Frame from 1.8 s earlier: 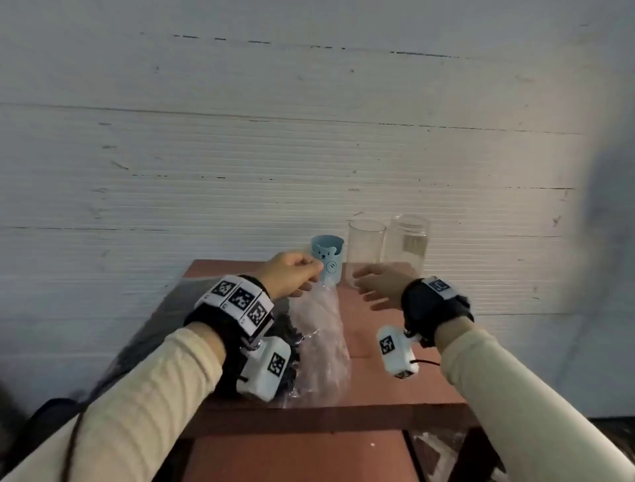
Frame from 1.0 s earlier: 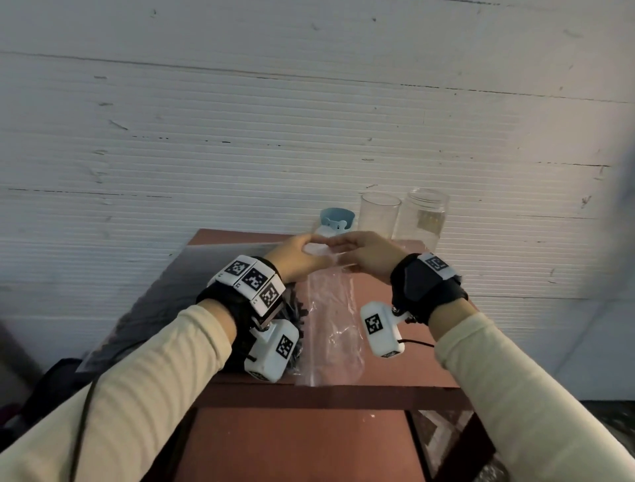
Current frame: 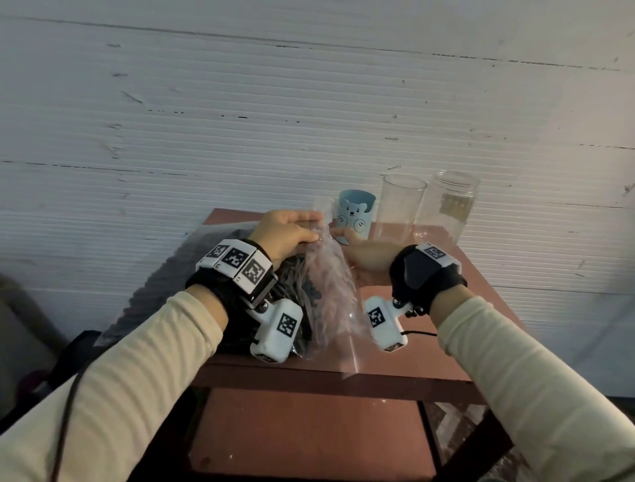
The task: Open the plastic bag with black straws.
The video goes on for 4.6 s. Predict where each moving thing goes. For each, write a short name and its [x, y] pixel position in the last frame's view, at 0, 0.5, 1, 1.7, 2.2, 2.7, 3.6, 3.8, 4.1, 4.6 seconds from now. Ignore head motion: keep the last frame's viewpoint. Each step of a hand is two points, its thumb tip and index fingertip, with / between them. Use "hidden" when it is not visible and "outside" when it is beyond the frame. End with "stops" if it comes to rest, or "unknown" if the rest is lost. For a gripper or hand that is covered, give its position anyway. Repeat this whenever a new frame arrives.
clear plastic bag of black straws: [288, 280] [293, 286] [248, 267] [237, 268] [226, 270] [214, 271] [205, 272] [205, 272] [282, 295] [295, 299]
left hand: [315, 239]/[323, 219] [329, 247]/[334, 227] [410, 220]/[388, 217] [362, 259]/[357, 243] [403, 237]/[388, 232] [369, 249]/[367, 240] [354, 251]/[354, 241] [353, 247]/[355, 238] [326, 250]/[332, 236] [349, 251]/[336, 239]
right hand: [319, 249]/[322, 237] [392, 242]/[387, 226] [401, 225]/[395, 204] [400, 251]/[398, 238] [383, 257]/[389, 244] [367, 257]/[361, 240] [374, 256]/[354, 255] [379, 255]/[355, 254] [412, 236]/[387, 235] [380, 270]/[391, 258]

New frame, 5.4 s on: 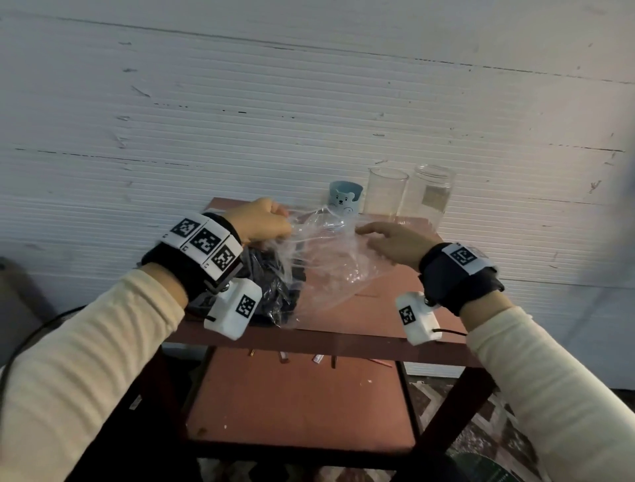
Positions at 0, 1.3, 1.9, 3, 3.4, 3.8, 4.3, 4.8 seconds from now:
clear plastic bag of black straws: [263, 270] [291, 235] [296, 227] [309, 241] [306, 243] [306, 247] [305, 253] [305, 258]
left hand: [287, 235]/[291, 221] [266, 195]/[277, 161] [244, 188]/[257, 166] [275, 185]/[284, 176] [267, 185]/[287, 189] [290, 214]/[288, 206] [272, 208]/[289, 209] [270, 233]/[272, 221]
right hand: [371, 241]/[356, 230] [334, 215]/[334, 174] [341, 190]/[316, 166] [348, 185]/[349, 187] [335, 192]/[331, 190] [333, 202]/[332, 207] [342, 210]/[331, 214] [348, 235]/[367, 262]

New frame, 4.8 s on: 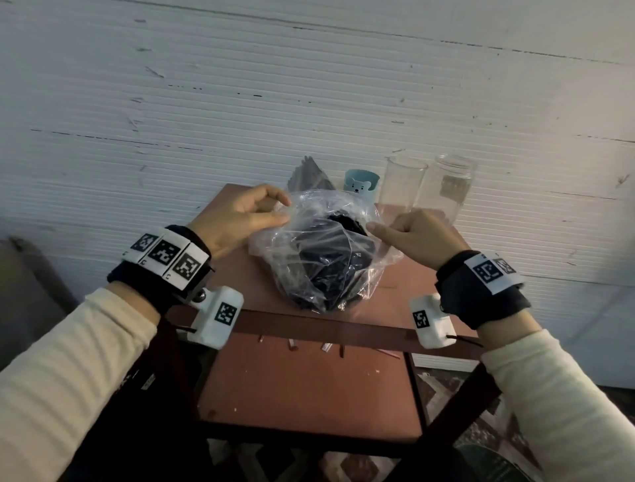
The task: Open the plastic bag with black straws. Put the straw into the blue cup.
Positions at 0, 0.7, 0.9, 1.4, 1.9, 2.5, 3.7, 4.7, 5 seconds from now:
clear plastic bag of black straws: [322, 246] [324, 244] [324, 235] [314, 185] [305, 169] [302, 171] [305, 180] [304, 189] [304, 195]
left hand: [289, 220]/[291, 207] [284, 256]/[291, 205] [280, 246]/[291, 192] [297, 170]/[282, 153] [290, 194]/[268, 152] [298, 170]/[279, 156] [301, 180]/[286, 161] [297, 213]/[271, 166] [302, 218]/[266, 176]
right hand: [368, 224]/[386, 252] [366, 250]/[370, 248] [358, 245]/[361, 237] [343, 190]/[352, 195] [351, 176]/[345, 166] [343, 176]/[347, 151] [331, 152]/[330, 164] [322, 210]/[323, 214] [339, 174]/[359, 211]

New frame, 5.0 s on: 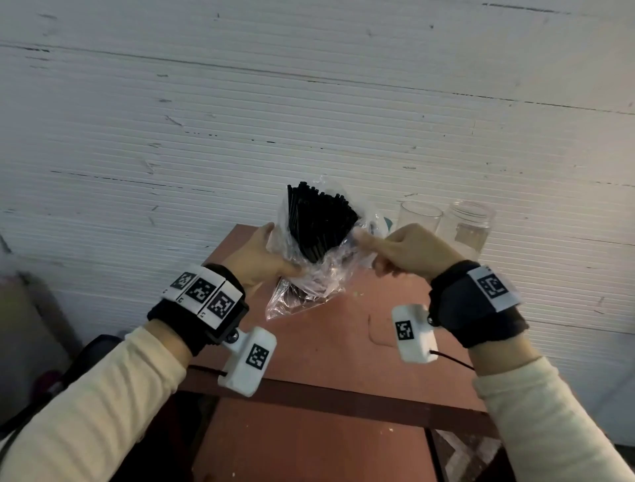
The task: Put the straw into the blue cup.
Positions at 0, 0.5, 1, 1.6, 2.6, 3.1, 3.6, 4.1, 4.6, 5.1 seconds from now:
clear plastic bag of black straws: [316, 248] [322, 251] [321, 255] [311, 257] [318, 281] [319, 279] [321, 272] [321, 266] [324, 248] [286, 246]
left hand: [314, 274]/[276, 225] [317, 281]/[293, 220] [294, 285]/[286, 231] [257, 255]/[281, 239] [285, 240]/[305, 232] [252, 263]/[294, 238] [278, 251]/[282, 231] [292, 252]/[289, 222] [309, 240]/[312, 199] [282, 220]/[288, 184]
right hand: [354, 232]/[374, 266] [379, 224]/[373, 233] [375, 232]/[357, 227] [372, 247]/[366, 225] [358, 226]/[361, 236] [372, 263]/[373, 264] [379, 227]/[376, 223] [344, 231]/[340, 196] [350, 206]/[366, 169] [321, 216]/[330, 195]

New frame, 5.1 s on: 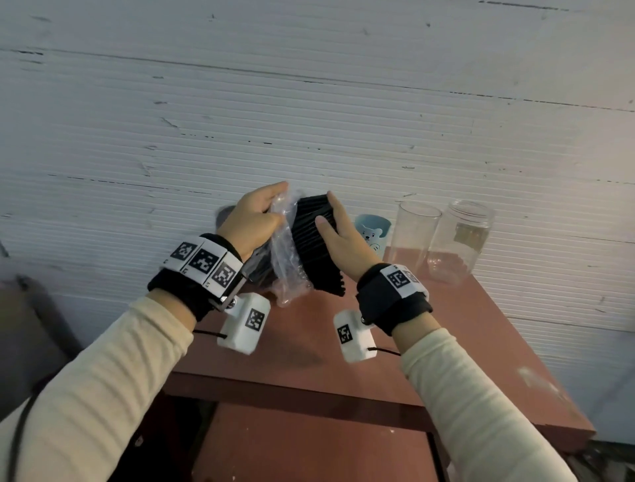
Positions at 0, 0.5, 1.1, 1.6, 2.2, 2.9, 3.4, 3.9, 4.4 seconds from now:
clear plastic bag of black straws: [283, 248] [280, 265] [285, 270] [282, 267] [288, 273] [287, 280] stops
blue bear cup: [372, 237] [372, 237] [366, 239] [359, 238] [389, 253] [434, 286] stops
left hand: [278, 223]/[284, 186] [286, 241]/[299, 212] [306, 260]/[309, 235] [305, 263]/[306, 236] [303, 268]/[303, 240] [294, 264]/[300, 234] [290, 262]/[296, 230] [296, 261]/[296, 230] [300, 260]/[298, 229]
right hand: [318, 218]/[327, 196] [313, 218]/[304, 217] [358, 243]/[374, 242] [350, 232]/[388, 225] [385, 248]/[407, 232] [390, 244]/[407, 217] [331, 264]/[329, 262] [346, 262]/[342, 260] [341, 264]/[336, 262]

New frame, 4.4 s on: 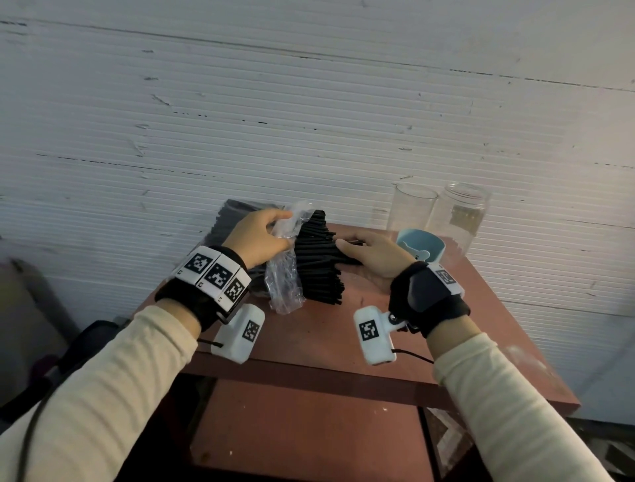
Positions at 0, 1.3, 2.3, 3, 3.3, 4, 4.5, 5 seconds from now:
clear plastic bag of black straws: [275, 256] [298, 244] stops
blue bear cup: [420, 249] [420, 249] [420, 249] [420, 249] [437, 269] [425, 265] stops
bunch of black straws: [323, 252] [416, 203] [397, 264] [417, 262] [463, 215] [426, 225] [413, 228] [420, 226]
left hand: [294, 240]/[292, 209] [427, 214]/[411, 216] [422, 281]/[421, 280] [449, 287]/[429, 297] [462, 259]/[430, 222] [435, 268]/[417, 239] [437, 268]/[418, 241] [336, 215]/[346, 200]
right hand: [336, 244]/[330, 242] [452, 175]/[454, 145] [400, 216]/[397, 201] [394, 256]/[397, 247] [439, 209]/[445, 216] [406, 224]/[422, 229] [424, 205]/[439, 198] [351, 226]/[346, 222]

